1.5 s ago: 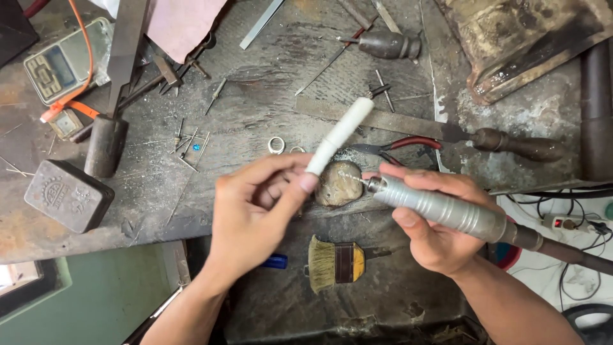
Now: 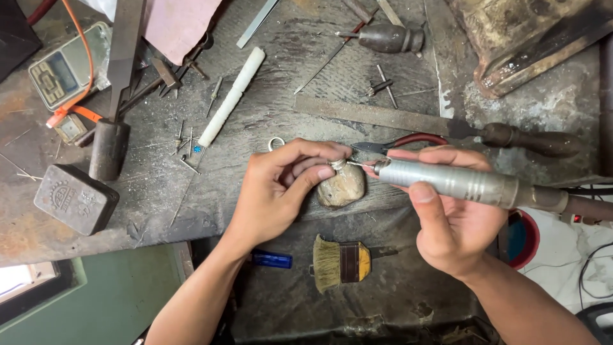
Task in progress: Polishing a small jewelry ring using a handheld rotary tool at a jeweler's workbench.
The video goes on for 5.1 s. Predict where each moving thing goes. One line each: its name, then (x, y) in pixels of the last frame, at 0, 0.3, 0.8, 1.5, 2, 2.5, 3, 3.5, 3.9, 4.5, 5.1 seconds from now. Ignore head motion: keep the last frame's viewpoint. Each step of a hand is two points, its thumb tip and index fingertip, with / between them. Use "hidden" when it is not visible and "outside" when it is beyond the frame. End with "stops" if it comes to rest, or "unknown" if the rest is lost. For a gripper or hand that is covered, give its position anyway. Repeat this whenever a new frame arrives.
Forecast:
silver rotary tool handpiece: (456, 184) (454, 187) (451, 188) (446, 192) (441, 199) (439, 201) (450, 202) (452, 197) (457, 196) (456, 195) (447, 195)
left hand: (332, 170)/(338, 157) (330, 170)/(338, 162) (332, 171)/(338, 160) (334, 175)/(336, 166) (336, 170)/(330, 175) (336, 172)/(330, 177) (330, 172)/(334, 167) (326, 173)/(325, 155) (328, 175)/(321, 149) (327, 177)/(320, 152) (328, 171)/(335, 154)
right hand: (414, 185)/(428, 159) (410, 188)/(428, 164) (409, 189)/(426, 163) (402, 190)/(422, 166) (386, 192)/(407, 166) (382, 193)/(400, 167) (398, 196)/(422, 171) (406, 192)/(429, 167) (411, 190)/(432, 166) (411, 190)/(431, 166) (400, 190)/(421, 165)

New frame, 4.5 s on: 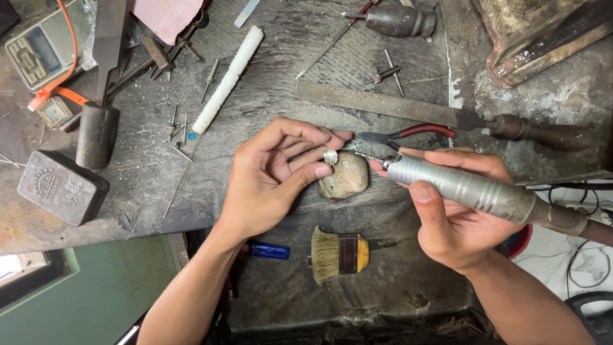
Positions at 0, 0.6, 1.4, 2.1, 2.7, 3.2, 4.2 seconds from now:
silver rotary tool handpiece: (466, 190) (455, 189) (451, 192) (450, 192) (450, 191) (447, 197) (447, 197)
small silver ring: (330, 156) (336, 156) (341, 155) (343, 157) stops
left hand: (329, 169)/(323, 142) (330, 163)/(338, 144) (333, 163)/(340, 159) (336, 161)/(331, 167) (337, 162)/(331, 166) (335, 162)/(326, 168) (335, 162)/(321, 172)
right hand: (417, 183)/(439, 158) (406, 184)/(428, 157) (402, 186)/(423, 160) (401, 187)/(422, 161) (402, 187)/(424, 160) (392, 189)/(413, 161) (391, 187)/(412, 160)

